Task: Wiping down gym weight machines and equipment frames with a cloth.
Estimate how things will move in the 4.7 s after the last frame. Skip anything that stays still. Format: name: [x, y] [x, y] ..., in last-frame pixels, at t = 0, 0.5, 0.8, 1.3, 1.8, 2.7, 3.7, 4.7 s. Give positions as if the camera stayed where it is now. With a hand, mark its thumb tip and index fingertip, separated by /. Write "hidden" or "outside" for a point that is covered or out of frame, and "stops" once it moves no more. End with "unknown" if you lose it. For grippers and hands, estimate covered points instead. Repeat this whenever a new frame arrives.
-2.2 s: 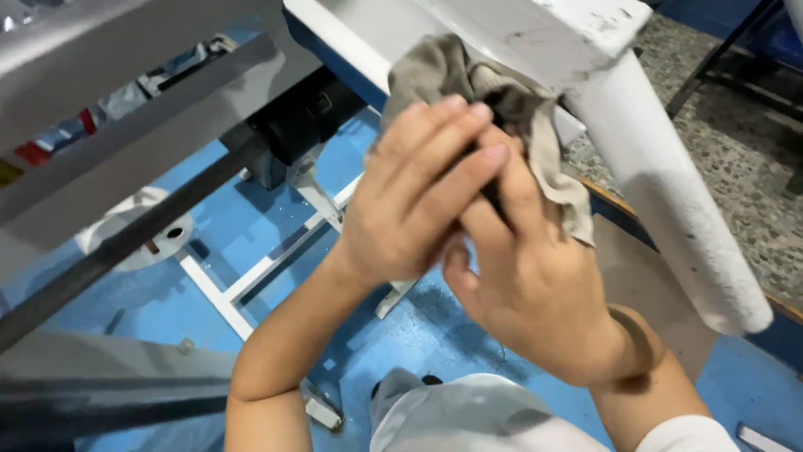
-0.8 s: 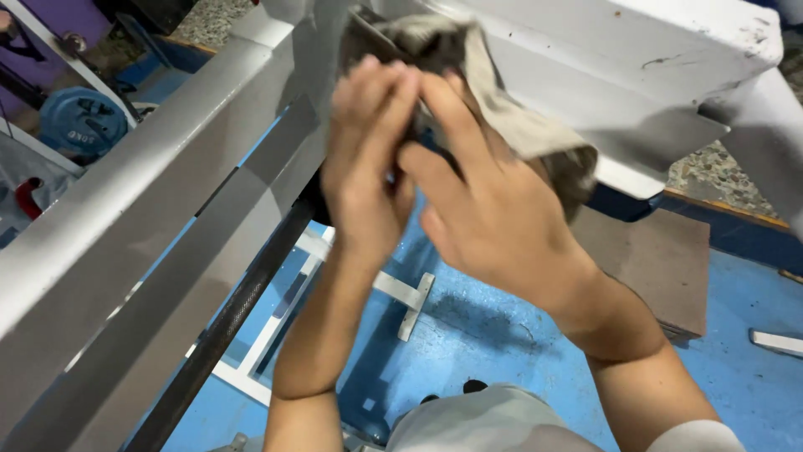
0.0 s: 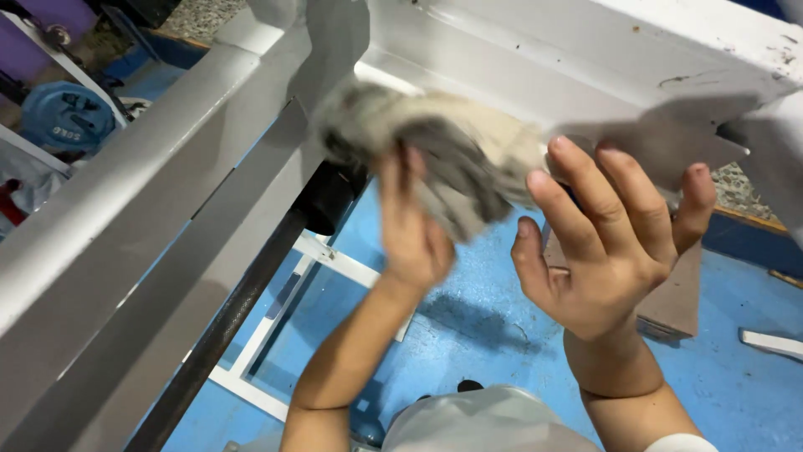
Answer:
gray-beige cleaning cloth: [433, 151] [399, 127] [516, 209] [498, 185] [518, 182] [435, 122] outside outside
left hand: [447, 212]/[417, 158] [450, 200]/[418, 126] [527, 236]/[512, 186] [488, 209]/[462, 175] [494, 173]/[490, 147] [415, 136]/[415, 111] [548, 52]/outside outside
right hand: [530, 201]/[525, 170] [541, 210]/[530, 182] [545, 232]/[542, 186] [528, 211]/[540, 183] [561, 221]/[566, 221] [537, 256]/[534, 246] [558, 196]/[626, 107] [565, 237]/[613, 143]

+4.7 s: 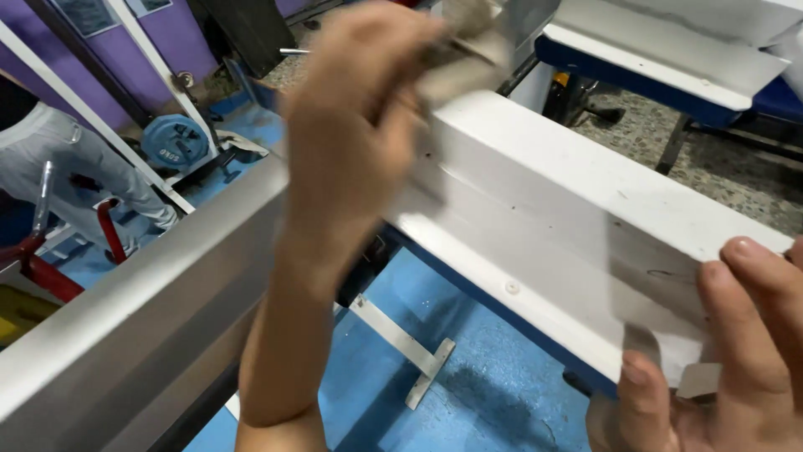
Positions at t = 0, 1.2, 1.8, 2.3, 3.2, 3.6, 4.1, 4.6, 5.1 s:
gray-beige cleaning cloth: [464, 56] [158, 144] [169, 170] outside outside outside outside outside outside
left hand: [420, 79]/[433, 21] [161, 168]/[124, 138] [38, 335]/outside outside outside outside outside outside outside
right hand: [643, 342]/[708, 268] [242, 281]/[211, 218] [184, 201]/[146, 163] outside outside outside outside outside unknown

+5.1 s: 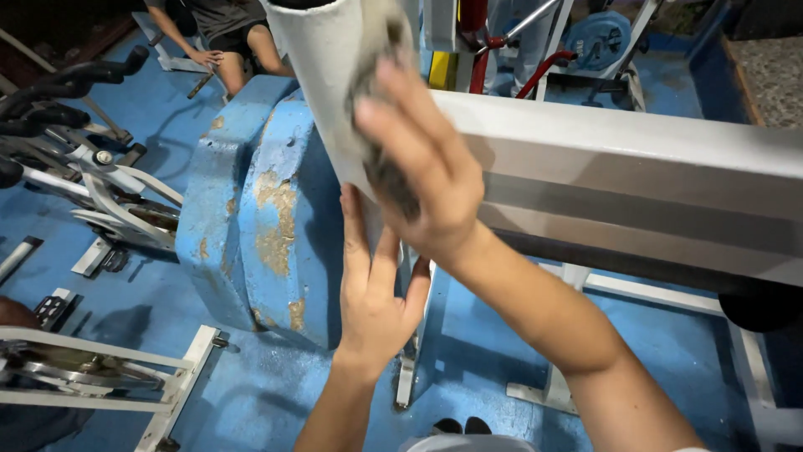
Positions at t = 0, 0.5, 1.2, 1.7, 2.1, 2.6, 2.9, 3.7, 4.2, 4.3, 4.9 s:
gray-beige cleaning cloth: [376, 107] [349, 114] [450, 201] [596, 263] [497, 287] [566, 313] [603, 320] [621, 350] [492, 301] [492, 306] [473, 293]
left hand: [425, 264]/[401, 215] [432, 279]/[424, 233] [428, 283]/[434, 274] [432, 304]/[419, 271] [466, 330]/[464, 296] [527, 353]/[542, 317] [550, 362]/[558, 315] [521, 358]/[508, 306] [483, 358]/[467, 320] [475, 360]/[453, 322] [486, 373]/[454, 331]
right hand: [348, 145]/[365, 114] [330, 183]/[315, 164] [441, 263]/[427, 235] [541, 276]/[539, 278] [486, 321]/[473, 304] [547, 343]/[535, 335] [581, 345]/[571, 331] [608, 342]/[606, 333] [495, 329]/[483, 297] [493, 326]/[494, 291] [460, 356]/[449, 304]

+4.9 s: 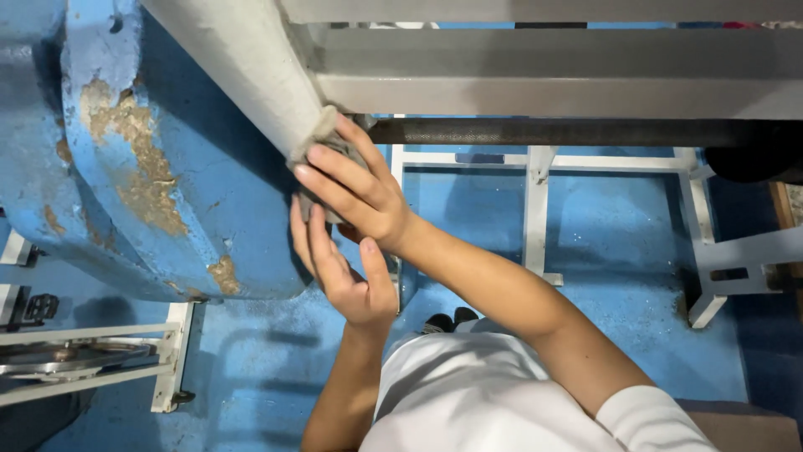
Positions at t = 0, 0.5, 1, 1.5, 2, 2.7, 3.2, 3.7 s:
gray-beige cleaning cloth: [320, 151] [469, 115] [561, 110] [650, 125] [683, 129] [695, 116] [650, 251] [743, 426]
left hand: [371, 234]/[319, 203] [453, 194]/[433, 157] [550, 166]/[560, 128] [600, 165]/[609, 117] [609, 180]/[627, 127] [591, 199]/[607, 135] [623, 292]/[628, 234] outside/[761, 397]
right hand: [329, 224]/[298, 173] [463, 158]/[441, 135] [538, 145]/[535, 125] [644, 149]/[655, 120] [677, 142]/[669, 112] [665, 131]/[696, 94] [634, 275]/[640, 239] [745, 434]/[772, 417]

